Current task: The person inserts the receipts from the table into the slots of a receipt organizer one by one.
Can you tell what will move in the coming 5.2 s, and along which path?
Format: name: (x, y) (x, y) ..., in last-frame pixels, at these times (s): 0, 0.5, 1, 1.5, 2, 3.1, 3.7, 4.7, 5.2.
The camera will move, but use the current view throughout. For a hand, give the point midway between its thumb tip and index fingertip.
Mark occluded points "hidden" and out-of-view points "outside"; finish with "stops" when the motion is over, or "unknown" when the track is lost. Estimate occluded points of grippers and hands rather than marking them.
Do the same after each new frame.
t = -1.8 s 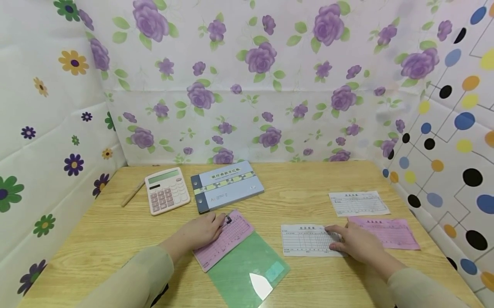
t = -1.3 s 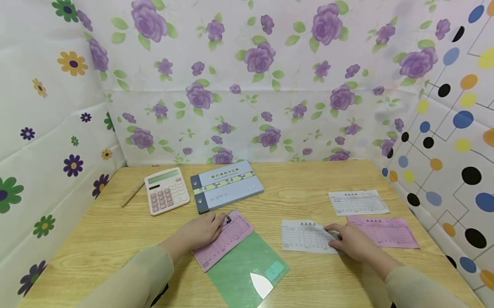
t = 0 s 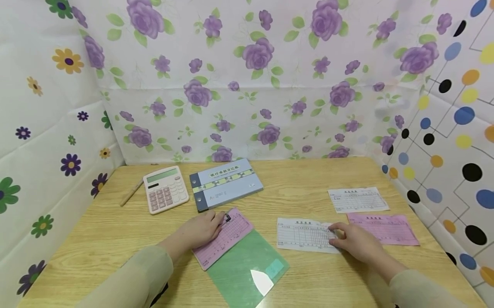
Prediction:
white receipt: (308, 235) (308, 234) (309, 232) (310, 225) (312, 227) (281, 224) (243, 240) (222, 246) (221, 243)
right hand: (322, 233) (322, 233) (324, 225) (326, 222) (325, 221) (293, 210) (257, 219) (236, 227) (233, 224)

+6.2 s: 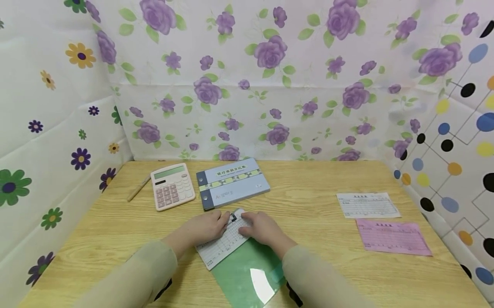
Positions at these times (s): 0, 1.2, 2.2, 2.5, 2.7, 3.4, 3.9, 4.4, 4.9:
pink receipt: (394, 237) (394, 237) (394, 237) (387, 237) (389, 237) (384, 237) (376, 236) (375, 237) (373, 238)
right hand: (238, 220) (318, 209) (376, 224) (383, 228) (390, 229) (395, 231) (385, 231) stops

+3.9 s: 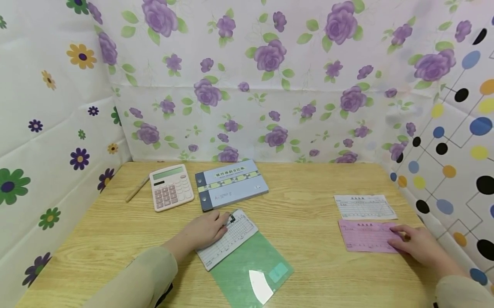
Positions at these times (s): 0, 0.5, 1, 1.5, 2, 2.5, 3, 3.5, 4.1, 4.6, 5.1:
pink receipt: (374, 236) (372, 237) (370, 238) (368, 237) (356, 236) (336, 221) (297, 221) (265, 236) (239, 248) (229, 248) (226, 246)
right hand: (382, 232) (381, 231) (382, 230) (380, 227) (367, 227) (347, 210) (310, 207) (277, 217) (252, 228) (242, 229) (239, 231)

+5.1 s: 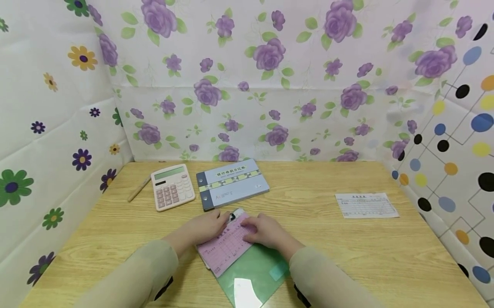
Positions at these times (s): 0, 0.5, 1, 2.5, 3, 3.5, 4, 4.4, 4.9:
white receipt: (367, 205) (367, 205) (367, 205) (367, 205) (362, 204) (354, 209) (340, 221) (335, 226) (336, 228)
right hand: (239, 230) (238, 226) (236, 225) (327, 209) (352, 209) (342, 216) (328, 228) (323, 232) (351, 225)

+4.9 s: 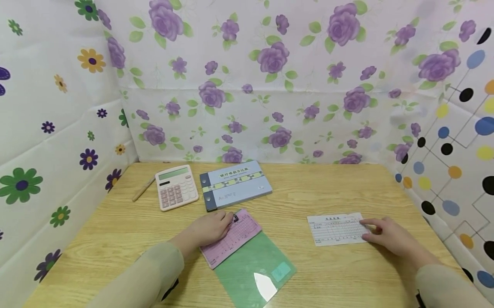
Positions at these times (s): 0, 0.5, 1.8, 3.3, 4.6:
white receipt: (339, 229) (340, 229) (345, 226) (325, 215) (256, 241)
right hand: (354, 227) (355, 226) (359, 224) (337, 205) (267, 220)

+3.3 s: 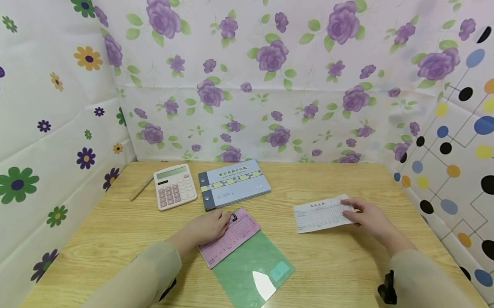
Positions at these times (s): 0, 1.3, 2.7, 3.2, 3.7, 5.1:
white receipt: (323, 215) (254, 241) (228, 243) (227, 243) (225, 241) (261, 228)
green transparent clipboard: (246, 260) (246, 260) (245, 258) (245, 257) (244, 255) (272, 254)
right hand: (336, 204) (266, 220) (239, 226) (239, 225) (238, 223) (274, 221)

